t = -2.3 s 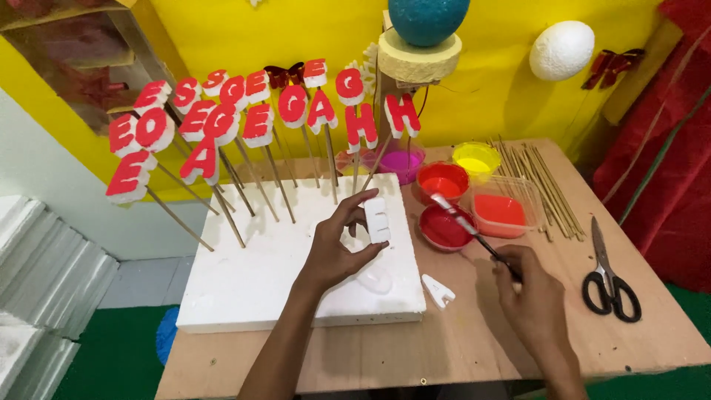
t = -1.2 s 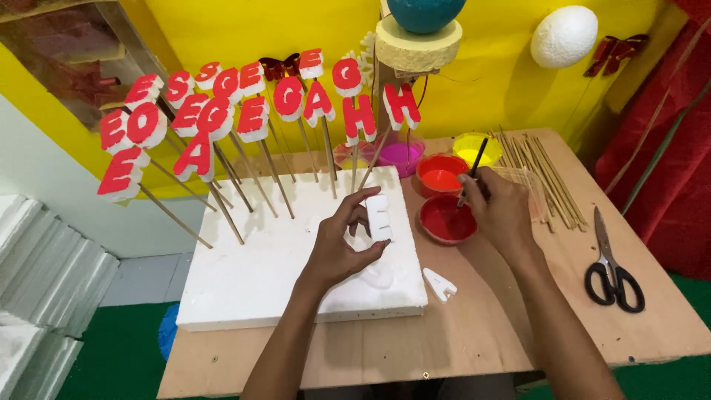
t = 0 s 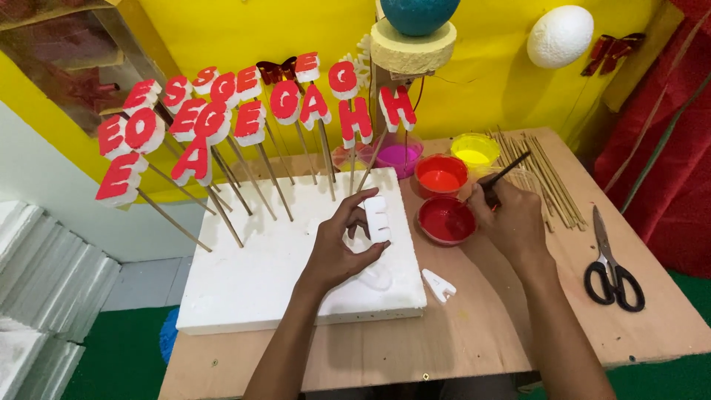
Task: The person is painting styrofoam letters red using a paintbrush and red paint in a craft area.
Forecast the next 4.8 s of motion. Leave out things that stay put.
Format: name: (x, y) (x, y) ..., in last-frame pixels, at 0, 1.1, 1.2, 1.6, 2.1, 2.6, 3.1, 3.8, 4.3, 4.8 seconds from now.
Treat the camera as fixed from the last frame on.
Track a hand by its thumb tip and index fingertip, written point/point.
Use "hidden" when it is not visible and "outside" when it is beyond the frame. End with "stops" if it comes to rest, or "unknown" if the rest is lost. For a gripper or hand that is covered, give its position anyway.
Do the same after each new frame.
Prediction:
black-handled paintbrush: (491, 183) (540, 180) (545, 184) (489, 188) (475, 187) (486, 189) (482, 193) (486, 200) (480, 204) (478, 207)
right hand: (476, 185)/(478, 195) (530, 169)/(516, 180) (538, 171)/(521, 178) (483, 179)/(466, 189) (464, 178)/(448, 187) (479, 176)/(462, 185) (469, 182)/(454, 194) (480, 188)/(465, 197) (463, 195)/(450, 206) (457, 197)/(444, 207)

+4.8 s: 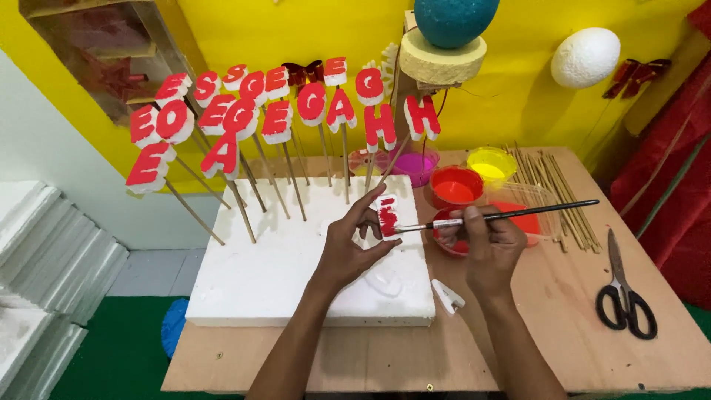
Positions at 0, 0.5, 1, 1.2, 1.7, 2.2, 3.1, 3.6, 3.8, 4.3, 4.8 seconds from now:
black-handled paintbrush: (493, 217) (500, 216) (494, 221) (500, 220) (507, 220) (507, 220) (501, 219) (503, 219) (496, 218) stops
right hand: (472, 206)/(458, 215) (479, 206)/(466, 215) (468, 220)/(460, 218) (482, 215)/(473, 216) (483, 216)/(476, 217) (489, 213)/(479, 217) (477, 213)/(465, 218) (483, 213)/(472, 215) (467, 215)/(456, 215) (469, 210)/(458, 213) (473, 206)/(455, 213)

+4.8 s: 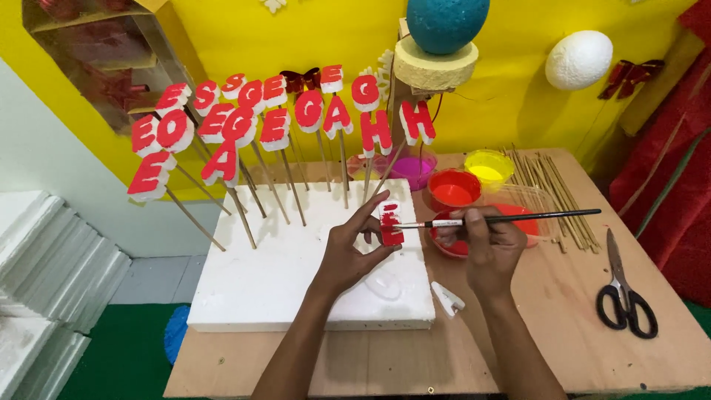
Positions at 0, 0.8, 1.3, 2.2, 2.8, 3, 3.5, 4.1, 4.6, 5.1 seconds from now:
black-handled paintbrush: (495, 219) (507, 218) (510, 219) (501, 221) (504, 223) (508, 221) (503, 216) (509, 216) stops
right hand: (471, 210)/(454, 218) (494, 202)/(475, 214) (491, 203)/(472, 215) (471, 207)/(456, 216) (472, 208)/(458, 216) (485, 206)/(467, 214) (476, 202)/(462, 212) (487, 203)/(470, 210) (489, 197)/(470, 208) (489, 197)/(473, 208)

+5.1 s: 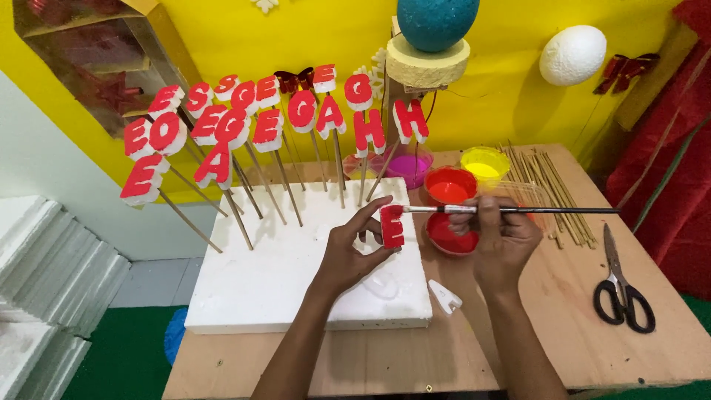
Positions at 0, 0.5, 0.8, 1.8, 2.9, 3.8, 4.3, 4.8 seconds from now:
black-handled paintbrush: (507, 210) (502, 209) (503, 210) (505, 215) (479, 196) (520, 201) (500, 202) (503, 200)
right hand: (484, 194)/(468, 206) (480, 194)/(464, 204) (478, 194)/(461, 206) (475, 206)/(462, 208) (462, 209)/(470, 216) (514, 197)/(503, 195) (489, 196)/(476, 196) (495, 194)/(482, 194)

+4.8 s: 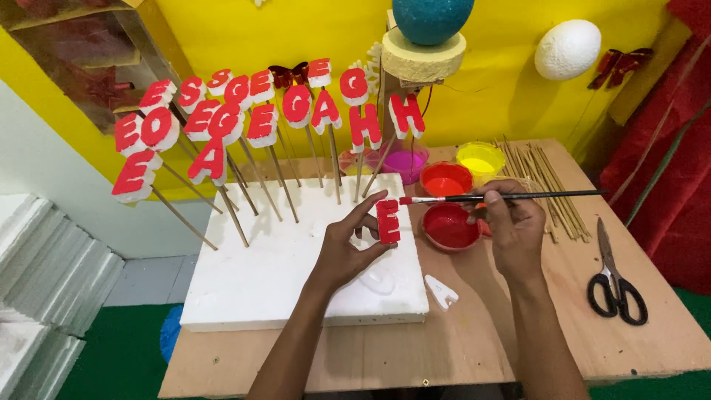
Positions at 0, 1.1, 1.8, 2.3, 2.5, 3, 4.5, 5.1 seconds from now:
black-handled paintbrush: (501, 197) (498, 201) (500, 205) (497, 208) (501, 208) (505, 208) (506, 208) (490, 217)
right hand: (493, 190)/(481, 190) (479, 193)/(467, 194) (481, 200)/(471, 199) (473, 205)/(465, 203) (481, 202)/(474, 202) (487, 202)/(479, 202) (492, 201)/(482, 201) (462, 212)/(455, 213)

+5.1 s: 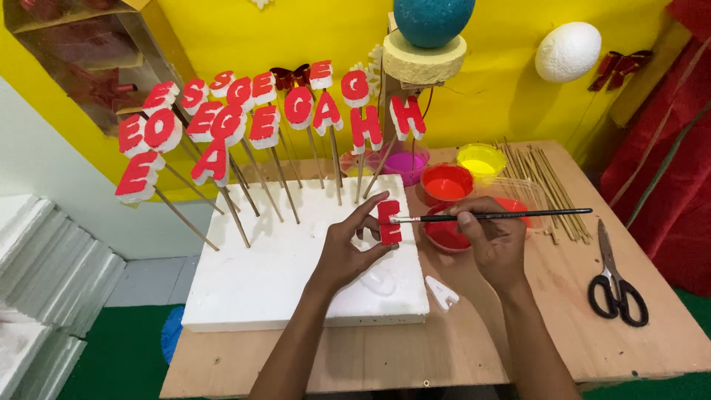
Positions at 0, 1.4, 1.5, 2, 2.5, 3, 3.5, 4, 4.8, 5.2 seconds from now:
black-handled paintbrush: (489, 216) (487, 219) (490, 218) (495, 217) (497, 217) (501, 223) (516, 220) (502, 224) (502, 232) (509, 229)
left hand: (396, 248)/(384, 193) (392, 245)/(380, 191) (392, 245)/(379, 191) (393, 245)/(381, 191) (393, 246)/(380, 191) (392, 243)/(376, 189) (391, 243)/(376, 189) (390, 243)/(374, 190) stops
right hand: (461, 211)/(454, 212) (455, 216)/(449, 216) (460, 212)/(452, 213) (461, 219)/(466, 208) (464, 216)/(469, 213) (465, 225)/(463, 223) (487, 219)/(484, 218) (471, 220)/(463, 219) (463, 230)/(456, 229) (471, 226)/(463, 225)

